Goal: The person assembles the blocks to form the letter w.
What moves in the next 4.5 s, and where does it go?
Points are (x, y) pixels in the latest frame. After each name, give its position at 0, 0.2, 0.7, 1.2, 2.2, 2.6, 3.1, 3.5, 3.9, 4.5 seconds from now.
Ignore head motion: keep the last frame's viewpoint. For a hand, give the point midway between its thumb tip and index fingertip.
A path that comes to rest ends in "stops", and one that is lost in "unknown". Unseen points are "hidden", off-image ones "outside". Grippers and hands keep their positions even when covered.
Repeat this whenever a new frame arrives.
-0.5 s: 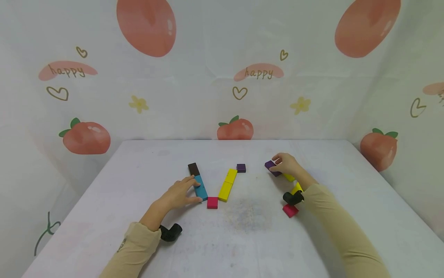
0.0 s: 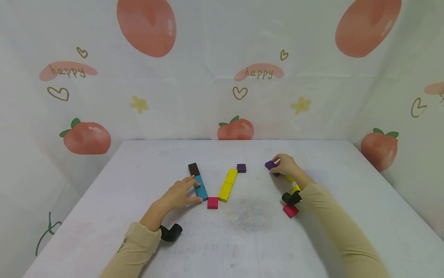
purple rectangular block: (272, 168) (272, 167) (264, 169) (257, 174) (253, 176) stops
right hand: (271, 167) (271, 167) (263, 168) (256, 173) (251, 175) (251, 175) (250, 174) (251, 173) (263, 168) (283, 169)

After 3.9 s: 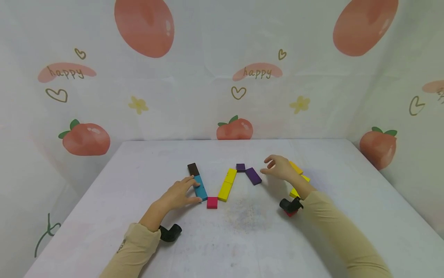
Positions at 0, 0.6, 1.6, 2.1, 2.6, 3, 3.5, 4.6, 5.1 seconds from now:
short yellow rectangular block: (287, 173) (287, 173) (286, 172) (285, 171) (281, 171) (278, 171) (273, 177) (267, 187) (265, 189)
right hand: (262, 167) (282, 168) (288, 174) (286, 174) (282, 174) (279, 175) (275, 181) (268, 190) (266, 193)

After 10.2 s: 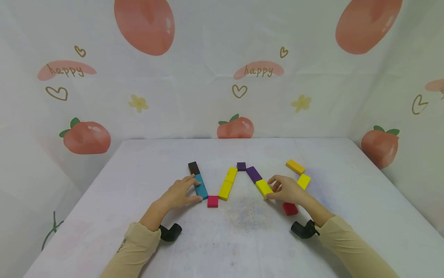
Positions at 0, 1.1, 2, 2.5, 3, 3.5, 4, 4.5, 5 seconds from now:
red square block: (290, 208) (289, 208) (287, 205) (283, 200) stops
right hand: (266, 193) (286, 206) (285, 208) (280, 203) (278, 201) (277, 201) (277, 201) (282, 191) (297, 180)

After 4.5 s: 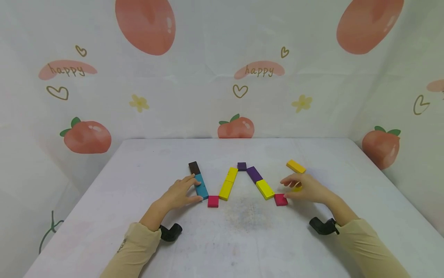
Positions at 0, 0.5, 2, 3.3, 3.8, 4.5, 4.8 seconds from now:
long yellow rectangular block: (298, 188) (298, 188) (298, 185) (291, 183) stops
right hand: (282, 191) (298, 180) (294, 186) (287, 184) stops

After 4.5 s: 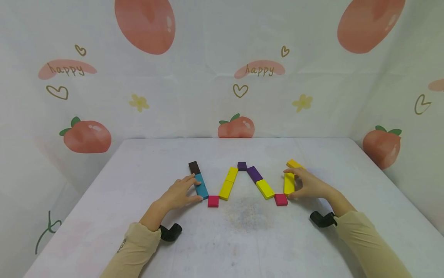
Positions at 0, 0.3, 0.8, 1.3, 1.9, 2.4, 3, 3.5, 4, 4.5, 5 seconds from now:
right hand: (285, 186) (286, 185) (286, 185) (287, 185) (287, 185) (293, 172) (300, 165) (298, 168) (298, 168) (297, 165) (294, 164)

